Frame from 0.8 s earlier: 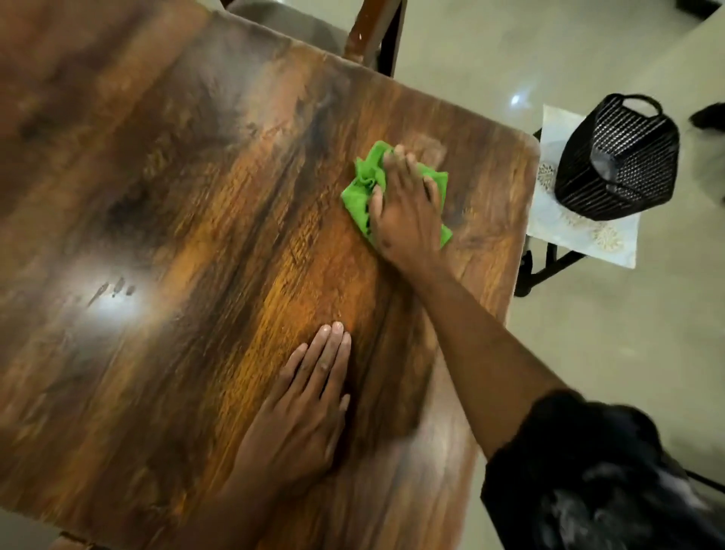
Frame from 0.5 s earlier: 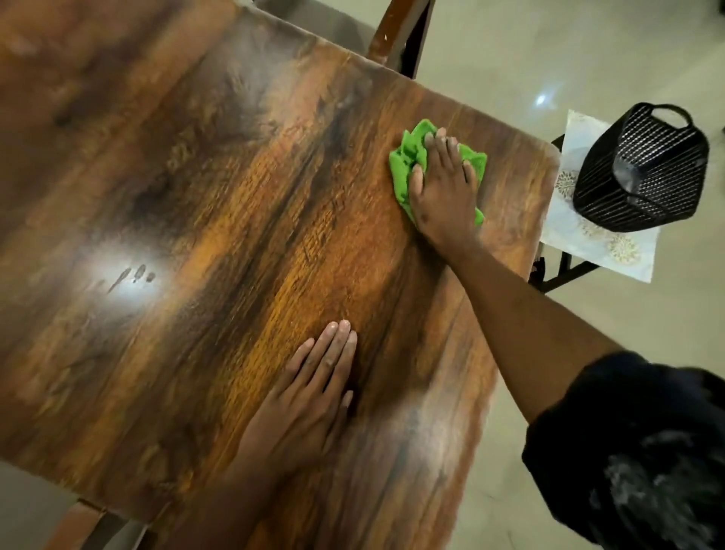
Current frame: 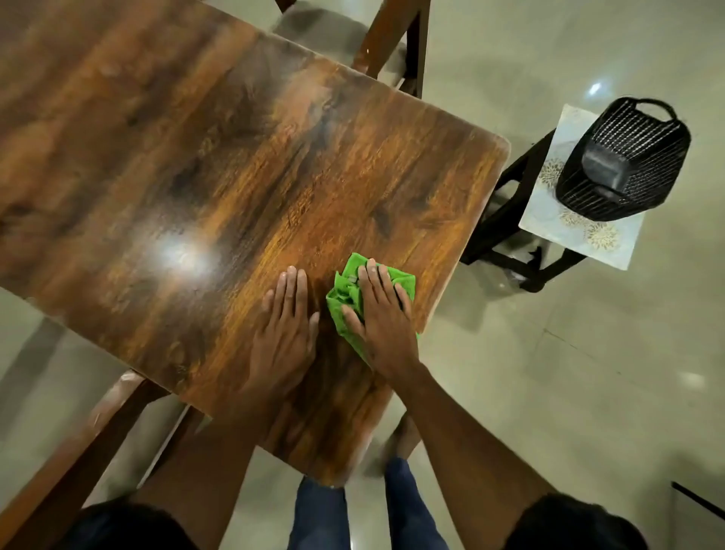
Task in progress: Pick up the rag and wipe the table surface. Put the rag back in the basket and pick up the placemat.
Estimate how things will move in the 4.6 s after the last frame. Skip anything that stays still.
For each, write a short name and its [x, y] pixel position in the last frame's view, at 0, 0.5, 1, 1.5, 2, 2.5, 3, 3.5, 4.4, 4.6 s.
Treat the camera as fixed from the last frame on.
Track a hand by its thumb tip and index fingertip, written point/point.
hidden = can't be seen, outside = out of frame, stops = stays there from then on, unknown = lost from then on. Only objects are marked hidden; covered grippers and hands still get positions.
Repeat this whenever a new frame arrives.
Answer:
green cloth rag: [358, 302] [373, 307] [613, 190] outside outside outside [722, 98] [633, 157] [656, 158] [701, 171]
black perforated plastic basket: [622, 161] [622, 161] [622, 161] [622, 161] [622, 161] [622, 161] [622, 161] [645, 146] [674, 155] outside
left hand: [314, 313]/[299, 274] [362, 317]/[337, 279] [553, 196]/[576, 173] outside/[691, 64] outside outside [704, 76]/[699, 66] [606, 141]/[619, 111] [641, 129]/[622, 138] [568, 169]/[540, 166]
right hand: [349, 303]/[366, 268] [371, 343]/[397, 291] [632, 213]/[638, 197] outside outside outside outside [673, 176]/[681, 154] [710, 199]/[716, 191] outside

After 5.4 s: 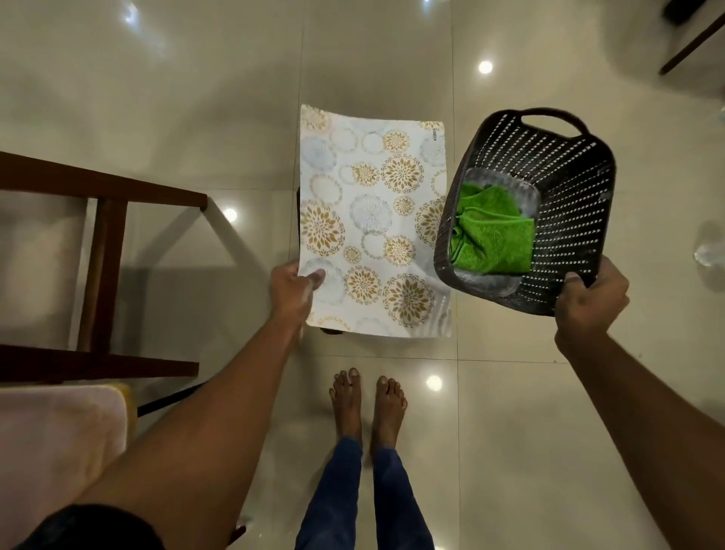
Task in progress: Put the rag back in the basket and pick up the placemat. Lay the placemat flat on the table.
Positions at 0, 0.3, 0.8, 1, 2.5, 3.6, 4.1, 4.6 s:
green cloth rag: [491, 231] [447, 225] [370, 239] [370, 239] [3, 467] hidden hidden hidden
black perforated plastic basket: [526, 213] [478, 206] [385, 218] [386, 218] outside hidden hidden hidden
white placemat with gold floral circles: [375, 221] [248, 115] [128, 113] [114, 122] outside hidden outside outside
left hand: [322, 276]/[319, 263] [225, 207]/[218, 192] [134, 209]/[123, 193] [126, 217]/[118, 198] unknown
right hand: [573, 282]/[574, 272] [524, 271]/[525, 257] [442, 265]/[441, 242] [441, 264]/[440, 246] outside unknown

